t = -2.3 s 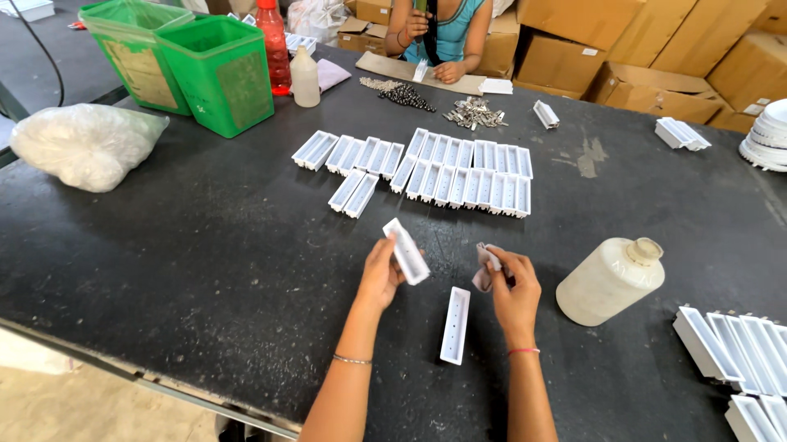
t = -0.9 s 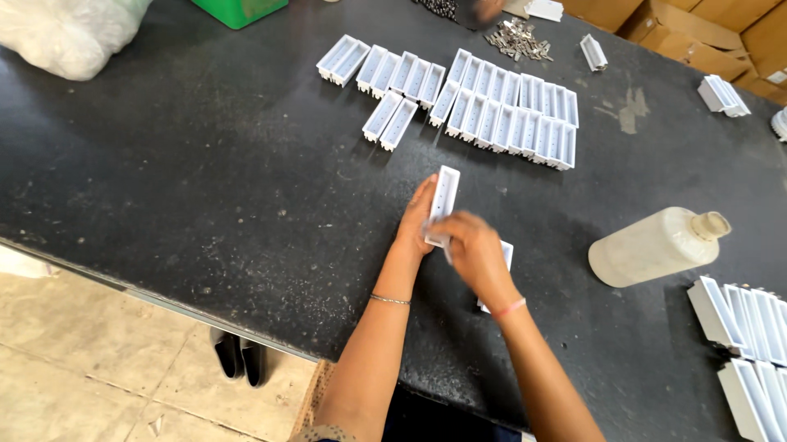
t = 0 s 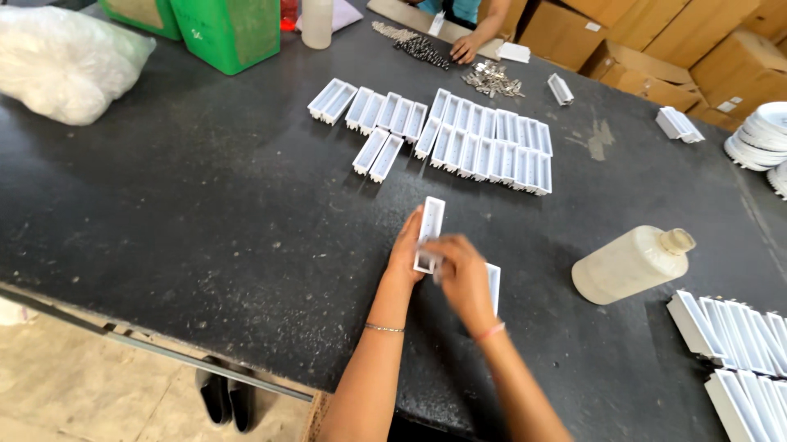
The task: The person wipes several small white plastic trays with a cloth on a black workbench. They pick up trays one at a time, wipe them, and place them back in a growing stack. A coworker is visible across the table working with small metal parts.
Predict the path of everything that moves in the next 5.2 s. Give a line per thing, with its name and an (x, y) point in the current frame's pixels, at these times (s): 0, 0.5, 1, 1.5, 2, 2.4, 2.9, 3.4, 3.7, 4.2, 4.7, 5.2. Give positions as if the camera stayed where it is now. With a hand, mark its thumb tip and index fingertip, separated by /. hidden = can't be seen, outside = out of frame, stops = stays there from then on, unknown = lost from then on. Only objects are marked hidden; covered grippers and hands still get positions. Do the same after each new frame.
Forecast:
white plastic tray: (429, 235) (426, 238) (413, 227) (407, 230) (409, 215) (405, 174) (404, 163) (392, 163) stops
white plastic tray: (489, 296) (489, 296) (489, 296) (489, 296) (489, 296) (489, 296) (489, 296) (489, 296) (489, 296) (478, 251) (465, 250) (455, 254)
small grey cloth: (430, 255) (430, 288) (535, 265) (554, 271) (556, 276) (561, 274) (561, 275) (563, 276) (560, 279) (549, 272) (525, 270) (490, 215)
left hand: (418, 210)/(429, 208) (416, 216)/(426, 214) (417, 214)/(414, 204) (424, 217)/(420, 204) (436, 242)/(419, 217) (425, 197)/(415, 195) (420, 184)/(413, 185) (449, 218)/(431, 215) (511, 300)/(475, 285) (502, 250)/(491, 245) (464, 228)/(476, 220) (459, 222)/(469, 219)
right hand: (449, 264)/(425, 246) (442, 290)/(421, 277) (541, 261)/(539, 247) (558, 269)/(560, 255) (562, 274)/(563, 261) (567, 272)/(568, 258) (567, 272)/(568, 259) (567, 273)/(569, 261) (566, 277)/(569, 264) (555, 270)/(555, 258) (535, 273)/(531, 259) (500, 236)/(495, 215)

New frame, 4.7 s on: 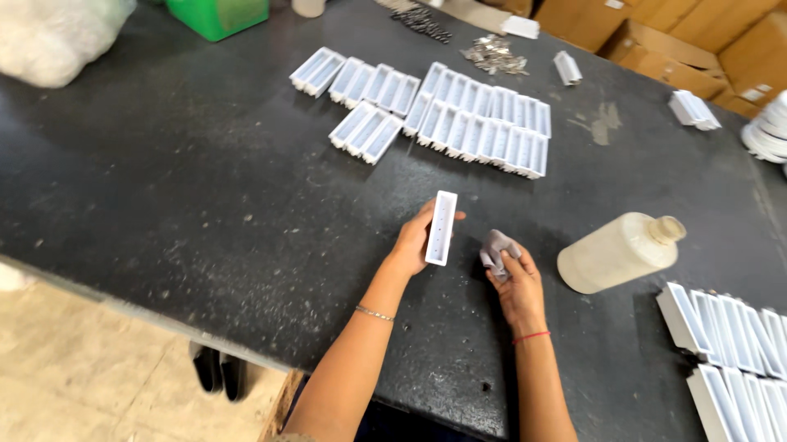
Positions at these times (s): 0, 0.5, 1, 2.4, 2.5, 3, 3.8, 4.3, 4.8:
white plastic tray: (440, 228) (430, 231) (426, 231) (429, 225) (431, 227) (438, 242) (437, 241) (440, 236) (426, 221)
small grey cloth: (497, 250) (455, 190) (442, 194) (418, 282) (436, 265) (458, 204) (469, 207) (457, 240) (445, 286)
left hand: (435, 204)/(449, 197) (430, 198)/(443, 196) (424, 198)/(434, 195) (425, 196)/(438, 193) (427, 198)/(441, 194) (439, 211)/(448, 206) (441, 211)/(455, 208) (443, 205)/(453, 201) (418, 193)/(428, 187)
right hand: (505, 253)/(504, 239) (464, 212)/(460, 189) (440, 209)/(436, 196) (429, 286)/(418, 268) (445, 273)/(434, 255) (457, 228)/(448, 207) (476, 232)/(463, 214) (466, 256)/(454, 231) (455, 290)/(446, 277)

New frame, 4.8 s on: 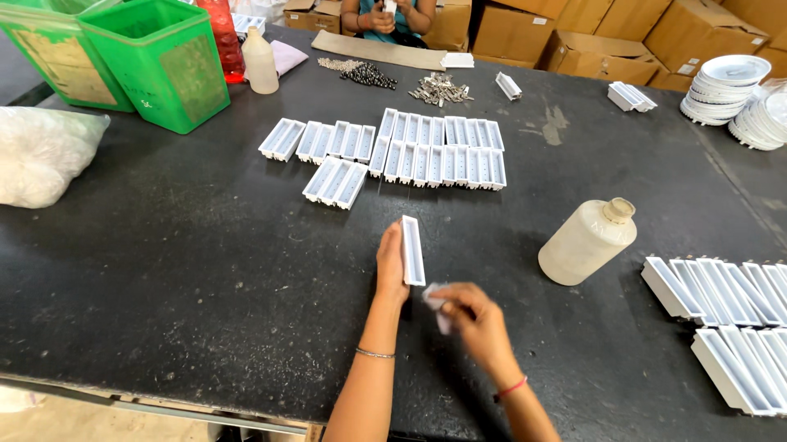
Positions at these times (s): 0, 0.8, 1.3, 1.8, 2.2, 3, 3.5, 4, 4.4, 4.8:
white plastic tray: (412, 250) (396, 250) (407, 244) (380, 193) (374, 192) stops
small grey cloth: (438, 304) (490, 249) (496, 256) (497, 253) (485, 256) (485, 269) (486, 271) (490, 273) (498, 262) (497, 264)
left hand: (397, 227)/(406, 220) (399, 233)/(388, 215) (408, 266)/(392, 253) (381, 211)/(362, 206) (368, 229)/(347, 227) (373, 291)/(365, 270) (208, 333)/(160, 314) (213, 333)/(174, 319) (214, 327)/(180, 318) (196, 333)/(164, 321)
right hand: (448, 306)/(437, 296) (494, 248)/(492, 236) (500, 252)/(497, 241) (502, 250)/(499, 239) (495, 256)/(494, 246) (491, 268)/(490, 257) (493, 269)/(491, 258) (500, 268)/(498, 259) (501, 258)/(499, 249) (496, 263)/(493, 256)

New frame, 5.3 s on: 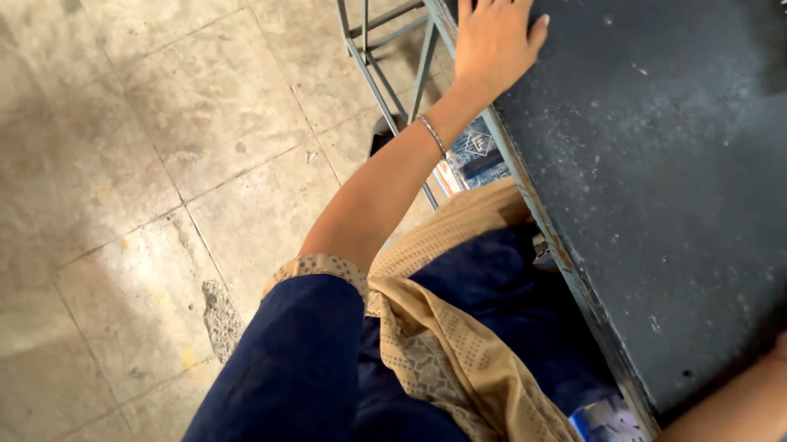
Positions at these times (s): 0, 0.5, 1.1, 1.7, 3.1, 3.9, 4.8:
left hand: (543, 16)/outside (539, 19)/outside (511, 23)/outside outside outside outside outside

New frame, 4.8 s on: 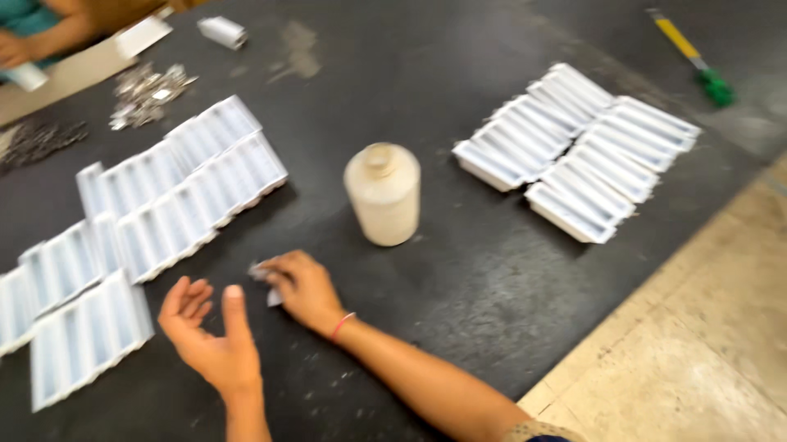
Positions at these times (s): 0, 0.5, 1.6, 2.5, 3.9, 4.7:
small grey cloth: (267, 282) (275, 276) (268, 280) (266, 287) (279, 263) (279, 264)
large translucent white plastic bottle: (384, 195) (390, 195) (379, 236) stops
left hand: (241, 290)/(190, 279) (421, 206)/(354, 165) (210, 318)/(186, 318) (228, 307)/(209, 300) (257, 274)/(254, 269) (258, 274)/(255, 269)
right hand: (272, 276)/(265, 269) (278, 271)/(271, 264) (272, 277)/(264, 265) (268, 281)/(260, 272) (280, 256)/(274, 245) (279, 257)/(273, 246)

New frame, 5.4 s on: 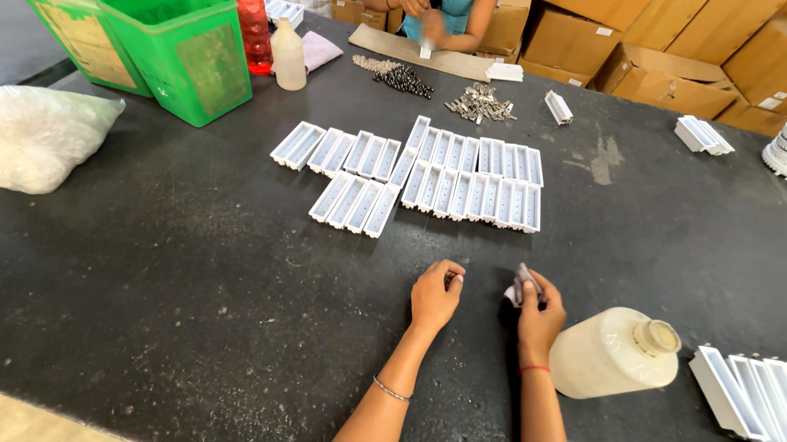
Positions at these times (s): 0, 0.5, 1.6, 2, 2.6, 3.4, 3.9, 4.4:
white plastic tray: (414, 184) (414, 184) (414, 184) (414, 184) (414, 184) (399, 240) (379, 305) (387, 303)
small grey cloth: (520, 285) (519, 286) (516, 286) (520, 281) (505, 306) (502, 308) (476, 314) (462, 311)
left hand: (459, 278)/(459, 274) (458, 277)/(459, 273) (458, 277)/(458, 273) (463, 277)/(464, 272) (421, 288)/(414, 269) (397, 265)/(387, 256) (366, 321)/(349, 305) (371, 274)/(387, 276)
right hand: (528, 283)/(530, 274) (525, 282)/(527, 273) (523, 282)/(524, 273) (526, 276)/(528, 271) (512, 304)/(517, 294) (510, 304)/(512, 296) (484, 313)/(486, 301) (472, 309)/(469, 297)

